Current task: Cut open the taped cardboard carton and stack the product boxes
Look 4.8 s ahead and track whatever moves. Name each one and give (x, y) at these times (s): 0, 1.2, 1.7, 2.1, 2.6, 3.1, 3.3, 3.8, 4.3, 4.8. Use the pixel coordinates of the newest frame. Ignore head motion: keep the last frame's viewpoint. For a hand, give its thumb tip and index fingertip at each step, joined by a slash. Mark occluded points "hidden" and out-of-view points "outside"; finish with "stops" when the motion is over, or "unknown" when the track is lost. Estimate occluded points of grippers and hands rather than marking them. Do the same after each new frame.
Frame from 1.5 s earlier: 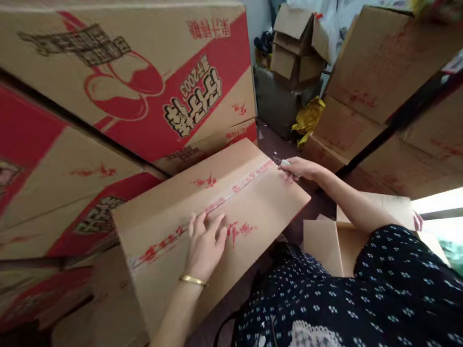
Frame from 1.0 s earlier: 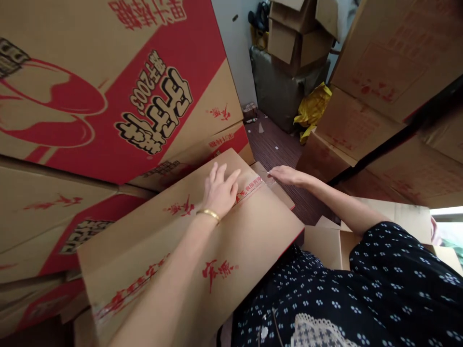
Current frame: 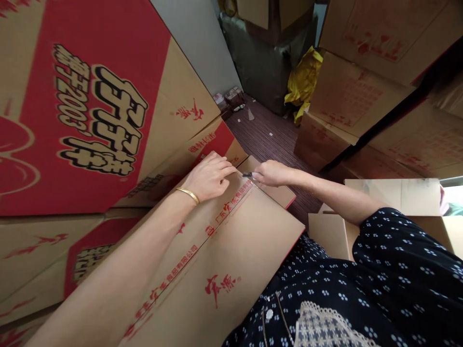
small utility knife: (255, 175) (257, 182) (233, 210) (203, 247) outside outside (136, 341) outside outside outside
left hand: (225, 178)/(236, 172) (238, 169)/(236, 176) (224, 180)/(230, 175) (189, 264)/(223, 232) outside/(160, 337) outside outside/(159, 331) outside outside outside

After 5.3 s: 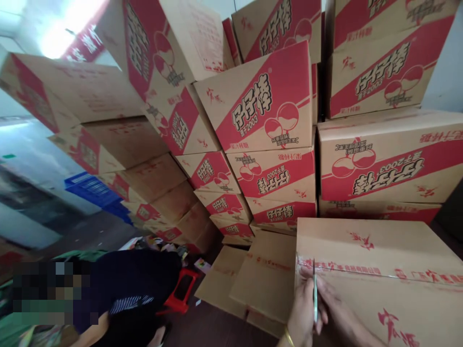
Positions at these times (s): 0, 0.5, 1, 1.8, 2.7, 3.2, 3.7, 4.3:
small utility knife: (315, 292) (332, 298) (330, 285) (308, 258) (363, 270) outside outside outside
left hand: (311, 270)/(323, 297) (315, 289)/(316, 285) (329, 292)/(328, 296) (300, 286)/(299, 284) (293, 283)/(292, 283) unknown
right hand: (316, 281)/(300, 279) (337, 251)/(336, 262) (354, 294)/(348, 310) (316, 261)/(316, 260) (379, 267)/(378, 275) outside outside outside

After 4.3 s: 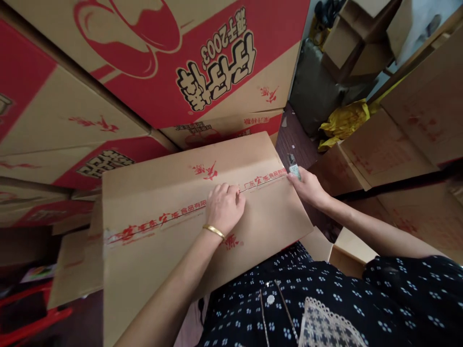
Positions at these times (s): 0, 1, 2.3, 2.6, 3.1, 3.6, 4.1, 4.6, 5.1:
small utility knife: (294, 171) (290, 173) (305, 157) (240, 161) (227, 174) (227, 171) (225, 170) stops
left hand: (239, 195)/(239, 196) (237, 192)/(238, 197) (282, 182)/(274, 186) (280, 185)/(275, 183) (229, 207)/(224, 198) (227, 196)/(228, 200) (225, 193)/(231, 194) (233, 191)/(236, 196) (232, 195)/(237, 200)
right hand: (290, 175)/(291, 179) (283, 176)/(281, 176) (291, 161)/(292, 162) (243, 172)/(244, 169) (233, 192)/(238, 184) (231, 192)/(240, 185) (230, 192)/(238, 185) (228, 187)/(235, 185) (227, 190)/(234, 185)

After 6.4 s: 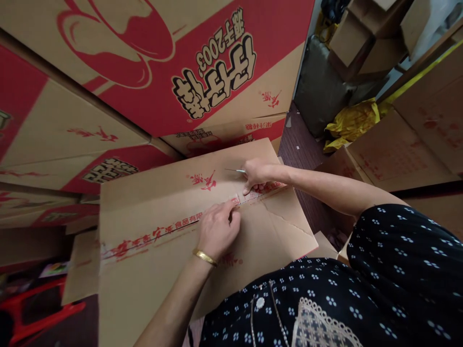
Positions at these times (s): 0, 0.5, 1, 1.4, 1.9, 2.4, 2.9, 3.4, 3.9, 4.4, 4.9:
taped cardboard carton: (203, 222) (207, 221) (216, 218) (202, 226) (198, 229) (201, 233) (195, 235) (194, 222) (195, 223) (193, 229) (191, 216)
small utility knife: (240, 172) (241, 170) (239, 189) (247, 177) (238, 175) (235, 174) (229, 172) (277, 156) (283, 180) (285, 203) (280, 192)
left hand: (232, 210)/(235, 214) (233, 211)/(237, 207) (231, 207)/(237, 203) (228, 212)/(235, 211) (227, 216)/(234, 213) (227, 224)/(234, 216) (224, 226)/(230, 215) (230, 202)/(228, 207) (242, 198)/(234, 205) (242, 212)/(233, 215) (242, 205)/(232, 203)
right hand: (242, 199)/(250, 189) (244, 194)/(252, 186) (238, 190)/(239, 195) (241, 181)/(244, 185) (238, 182)/(245, 189) (236, 182)/(245, 186) (230, 180)/(239, 182) (270, 159)/(274, 168) (269, 184)/(276, 189) (274, 204)/(284, 211) (269, 192)/(280, 201)

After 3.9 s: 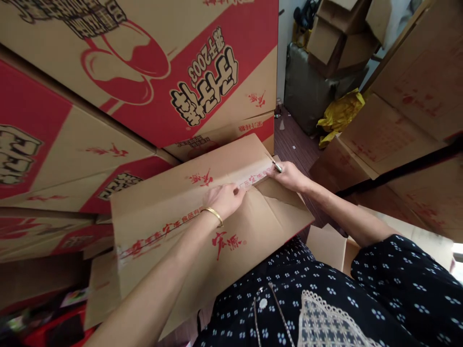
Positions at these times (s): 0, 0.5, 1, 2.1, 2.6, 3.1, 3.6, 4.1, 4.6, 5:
taped cardboard carton: (203, 214) (201, 218) (198, 208) (201, 208) (204, 201) (204, 206) (203, 206) (202, 210) (204, 209) (204, 207)
small utility knife: (277, 167) (281, 185) (275, 176) (239, 146) (289, 148) hidden hidden hidden hidden hidden
left hand: (243, 189)/(237, 198) (244, 201)/(236, 206) (243, 195)/(234, 196) (236, 187)/(234, 195) (231, 188)/(228, 196) (234, 189)/(230, 197) (234, 187)/(234, 195) (233, 188)/(237, 195) (231, 192)/(235, 198) (234, 192)/(235, 198)
right hand: (265, 172)/(273, 177) (272, 187)/(281, 193) (265, 177)/(277, 184) (244, 154)/(238, 150) (282, 143)/(281, 149) unknown

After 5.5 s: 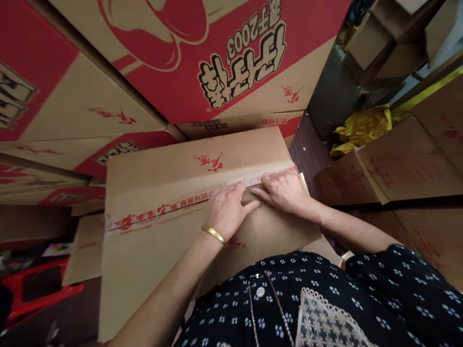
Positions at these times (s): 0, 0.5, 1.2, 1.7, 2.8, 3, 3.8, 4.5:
taped cardboard carton: (206, 202) (199, 214) (200, 200) (198, 204) (192, 201) (186, 202) (187, 194) (184, 199)
left hand: (257, 201)/(244, 196) (256, 203)/(244, 200) (243, 181)/(239, 186) (238, 183)/(241, 187) (245, 192)/(237, 190) (244, 194)/(237, 194) (236, 188)/(234, 195) (224, 191)/(225, 199)
right hand: (251, 191)/(265, 185) (253, 198)/(267, 191) (232, 177)/(210, 166) (234, 178)/(212, 161) (242, 190)/(261, 175) (248, 198)/(262, 179) (244, 202)/(259, 184) (225, 205)/(230, 183)

